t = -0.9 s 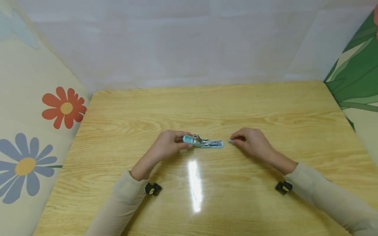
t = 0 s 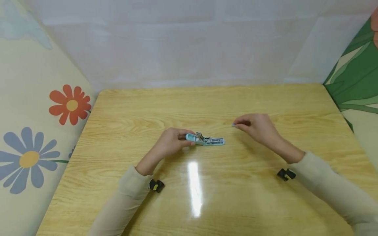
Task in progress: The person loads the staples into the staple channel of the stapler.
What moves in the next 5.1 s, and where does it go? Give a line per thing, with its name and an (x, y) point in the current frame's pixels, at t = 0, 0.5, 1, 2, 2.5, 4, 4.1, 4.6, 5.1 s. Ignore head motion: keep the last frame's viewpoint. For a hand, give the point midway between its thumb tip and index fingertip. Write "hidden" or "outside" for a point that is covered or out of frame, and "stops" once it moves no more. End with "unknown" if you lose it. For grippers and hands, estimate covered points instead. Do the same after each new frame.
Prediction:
light blue stapler: (205, 140) (206, 139) (206, 139) (206, 139) (207, 139) (218, 135) (218, 135) (221, 135) (223, 135)
small strip of staples: (234, 125) (222, 127) (216, 135) (215, 139) (217, 139) hidden hidden hidden hidden
left hand: (183, 139) (184, 139) (185, 138) (186, 137) (185, 137) (207, 131) (208, 131) (210, 132) (209, 135)
right hand: (221, 125) (209, 128) (203, 134) (204, 137) (209, 138) (213, 135) stops

